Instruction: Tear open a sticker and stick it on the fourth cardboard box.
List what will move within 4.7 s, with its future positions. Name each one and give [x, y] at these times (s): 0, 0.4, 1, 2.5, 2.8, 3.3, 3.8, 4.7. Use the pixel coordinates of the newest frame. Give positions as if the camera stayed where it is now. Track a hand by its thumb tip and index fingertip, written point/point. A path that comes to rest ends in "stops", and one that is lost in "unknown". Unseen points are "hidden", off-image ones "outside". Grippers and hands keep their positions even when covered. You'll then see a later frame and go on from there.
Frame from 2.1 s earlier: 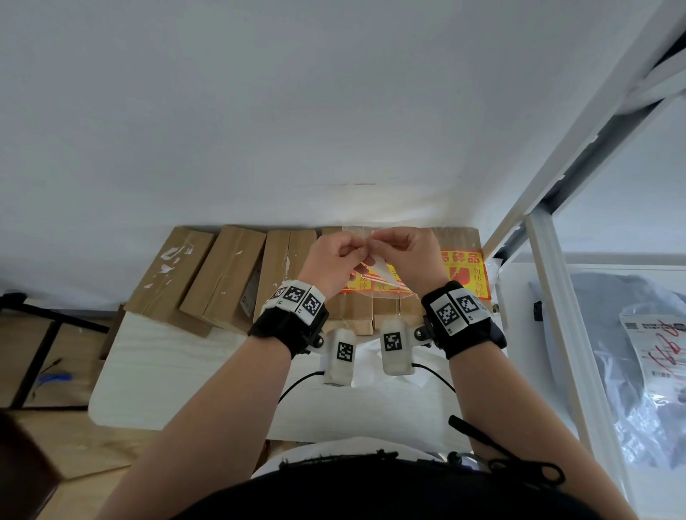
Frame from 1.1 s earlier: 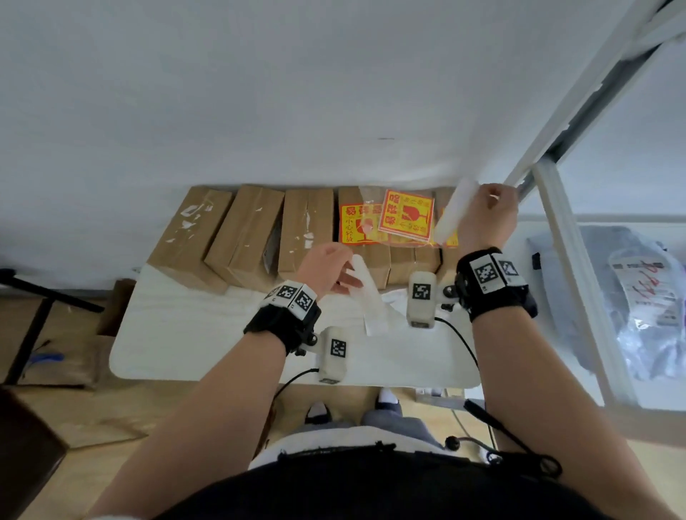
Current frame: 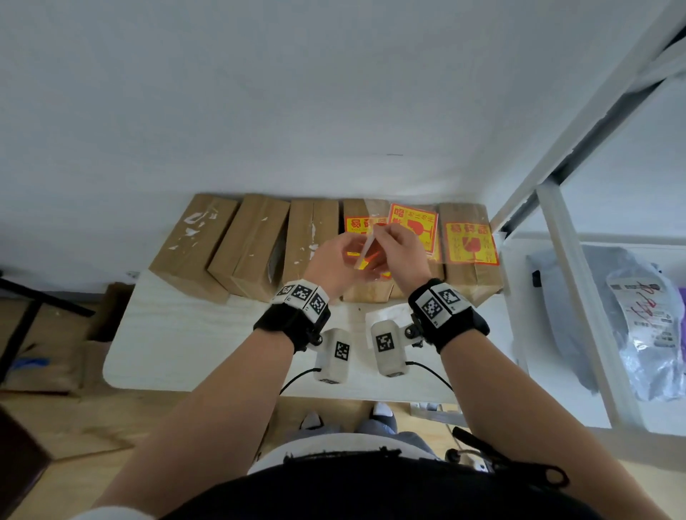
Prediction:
yellow and red fragile sticker: [368, 248] [329, 228] [309, 240] [316, 240] stops
left hand: [383, 274]/[372, 243] [310, 233]/[305, 229] [288, 228]/[284, 229] [291, 228]/[288, 226] [290, 227]/[287, 225] [315, 234]/[308, 212] [316, 235]/[293, 217] [277, 250]/[239, 218]
right hand: [376, 229]/[371, 242] [344, 218]/[357, 225] [333, 237]/[335, 247] [334, 235]/[339, 244] [332, 235]/[340, 247] [315, 239]/[321, 217] [318, 241]/[330, 218] [313, 224]/[318, 199]

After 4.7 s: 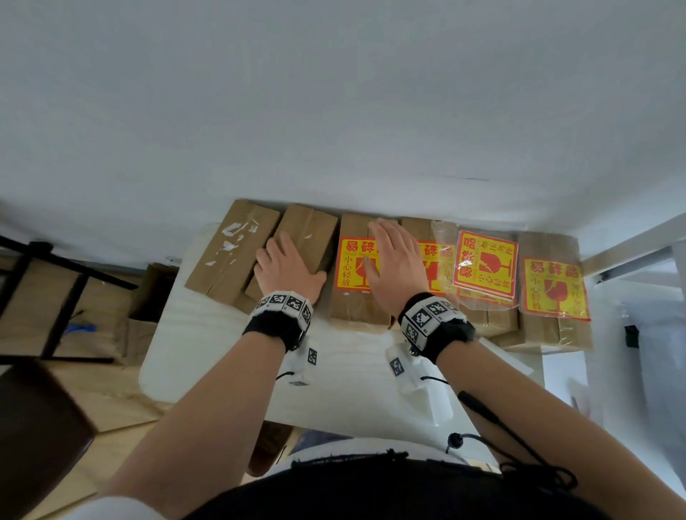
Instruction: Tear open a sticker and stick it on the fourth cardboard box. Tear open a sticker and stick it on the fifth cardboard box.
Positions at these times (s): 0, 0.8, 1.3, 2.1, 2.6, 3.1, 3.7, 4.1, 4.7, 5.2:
brown cardboard box with shipping label: [295, 249] [285, 260] [308, 259] stops
clear plastic bag of fragile stickers: [486, 264] [486, 264] [486, 264] [486, 264] [482, 263] [418, 240] [377, 252] [393, 255] [414, 254] [429, 252]
yellow and red fragile sticker: hidden hidden hidden hidden hidden hidden hidden hidden [463, 246] [594, 226]
left hand: [321, 274]/[281, 236] [284, 272]/[242, 253] [340, 275]/[284, 257] [448, 258]/[431, 251] [474, 266]/[463, 263] [401, 245]/[403, 239] [353, 257]/[357, 245] [369, 260]/[373, 253] [393, 250]/[398, 248] [413, 252]/[416, 255]
right hand: [367, 256]/[374, 223] [337, 278]/[345, 246] [389, 285]/[398, 255] [535, 269]/[553, 257] [536, 269]/[548, 261] [507, 271]/[491, 253] [410, 261]/[418, 253] [417, 258]/[426, 255] [498, 249]/[488, 260] [637, 241]/[610, 247]

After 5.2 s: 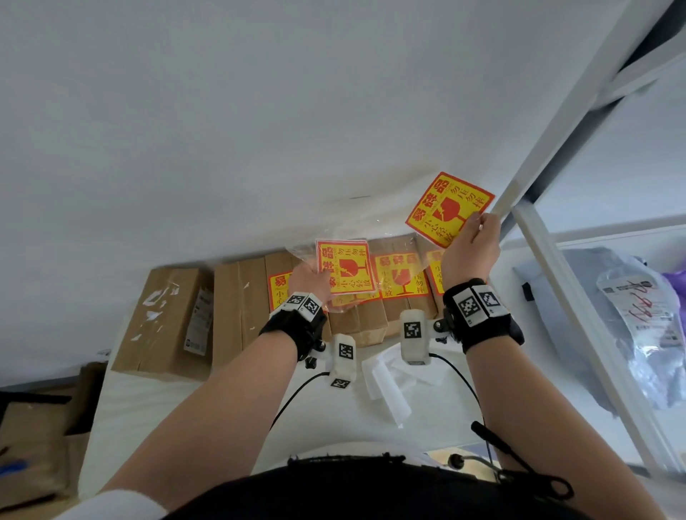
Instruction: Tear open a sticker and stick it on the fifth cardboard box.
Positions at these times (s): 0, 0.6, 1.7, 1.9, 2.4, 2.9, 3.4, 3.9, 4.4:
clear plastic bag of fragile stickers: [345, 268] [379, 274] stops
yellow and red fragile sticker: [449, 210] [411, 216] [293, 283] [292, 285] [314, 285] [342, 282] [414, 309] [426, 338] [328, 340]
white sticker backing paper: hidden hidden hidden hidden [288, 292] [268, 312] [298, 413] [364, 409] [343, 396]
left hand: [329, 271]/[331, 273] [341, 243]/[339, 246] [292, 280]/[298, 279] [291, 284]/[297, 284] [274, 293]/[279, 296] [231, 310]/[238, 314] [295, 352]/[301, 361] [360, 352]/[359, 350] [329, 345]/[315, 324]
right hand: [479, 214]/[466, 223] [449, 219]/[435, 231] [298, 276]/[291, 272] [299, 280]/[291, 279] [328, 262]/[323, 268] [374, 271]/[371, 273] [438, 297]/[430, 293] [441, 317]/[435, 318] [326, 307]/[327, 310]

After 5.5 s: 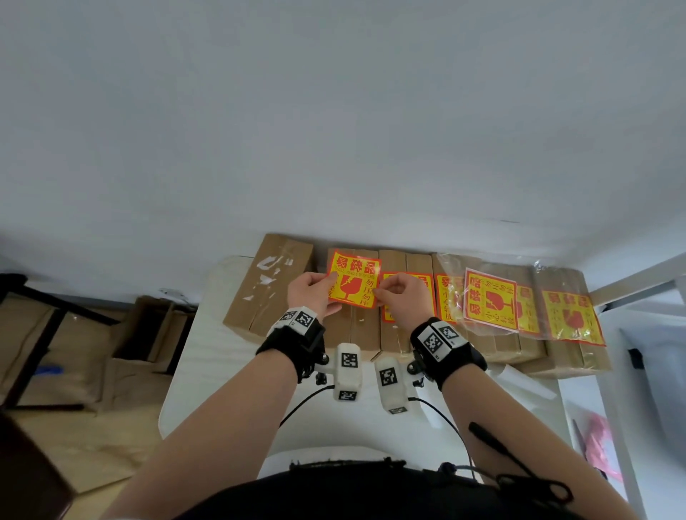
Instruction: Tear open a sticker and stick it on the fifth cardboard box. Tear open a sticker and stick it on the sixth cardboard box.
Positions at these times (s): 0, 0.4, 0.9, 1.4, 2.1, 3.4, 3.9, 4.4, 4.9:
cardboard box with torn white label scraps: [268, 284] [268, 284] [268, 284] [268, 284] [268, 284] [276, 297] [297, 291] [289, 302] [289, 302]
yellow and red fragile sticker: [354, 279] [355, 289] stops
left hand: [335, 275]/[332, 281] [335, 281]/[330, 288] [337, 287]/[330, 294] [337, 289]/[327, 293] [356, 294]/[340, 265] [267, 301]/[237, 291] [328, 298]/[277, 281] [420, 285]/[408, 267] [472, 303]/[450, 282]
right hand: [376, 290]/[379, 291] [381, 291]/[387, 289] [376, 291]/[382, 292] [371, 291]/[377, 290] [359, 296]/[372, 266] [314, 299]/[320, 266] [350, 304]/[358, 272] [448, 290]/[460, 265] [552, 315]/[574, 301]

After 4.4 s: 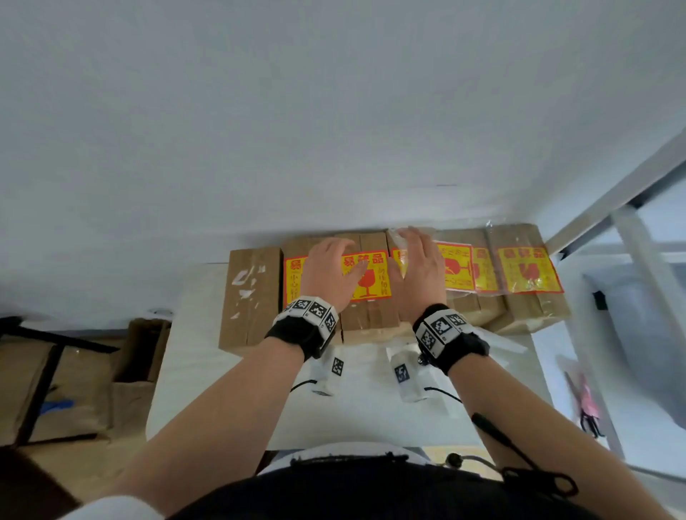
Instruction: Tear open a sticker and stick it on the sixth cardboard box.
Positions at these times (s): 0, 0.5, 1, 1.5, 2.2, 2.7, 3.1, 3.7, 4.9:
clear plastic bag of fragile stickers: [451, 266] [451, 266] [432, 266] [412, 258] [414, 257] [411, 254] [419, 264] stops
yellow and red fragile sticker: hidden hidden hidden hidden [462, 251] [531, 212] [516, 194] [413, 214] [330, 272]
left hand: [364, 259]/[353, 245] [423, 270]/[403, 254] [414, 275]/[409, 259] [388, 267]/[384, 251] [393, 265]/[389, 253] [382, 272]/[372, 252] [400, 257]/[361, 233] [381, 238]/[384, 242] [330, 243]/[338, 246]
right hand: [393, 260]/[402, 234] [503, 269]/[524, 253] [486, 274]/[463, 270] [443, 255]/[440, 265] [493, 246]/[484, 256] [566, 218]/[546, 227] [561, 204]/[541, 209] [445, 208]/[446, 202] [342, 239]/[331, 242]

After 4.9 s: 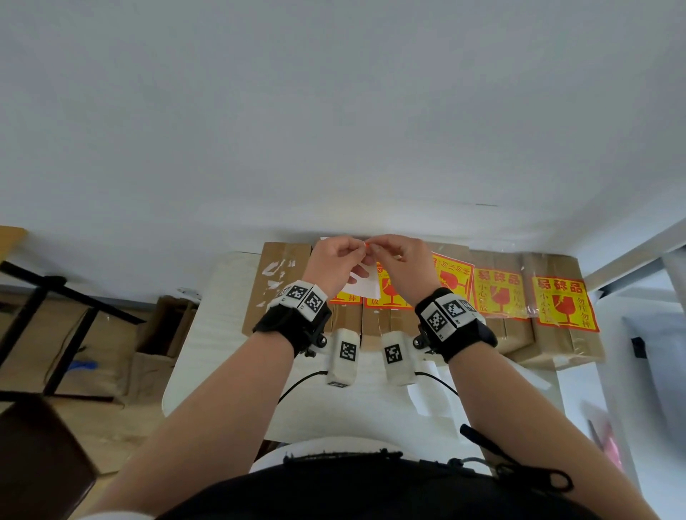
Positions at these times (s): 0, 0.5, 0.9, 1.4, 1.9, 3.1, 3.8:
yellow and red fragile sticker: [359, 274] [356, 276] [354, 285] [395, 274] [500, 287] [375, 338] [289, 288]
white sticker backing paper: hidden hidden hidden [383, 269] [388, 322] [368, 406] hidden
left hand: [363, 246]/[370, 251] [365, 255]/[373, 254] [366, 262]/[377, 262] [362, 264]/[370, 270] [355, 293]/[361, 304] [380, 361]/[368, 314] [263, 286]/[259, 279]
right hand: [375, 245]/[364, 245] [374, 254]/[361, 250] [373, 260]/[366, 259] [413, 255]/[404, 264] [547, 285]/[531, 285] [387, 309]/[375, 319] [314, 289]/[315, 292]

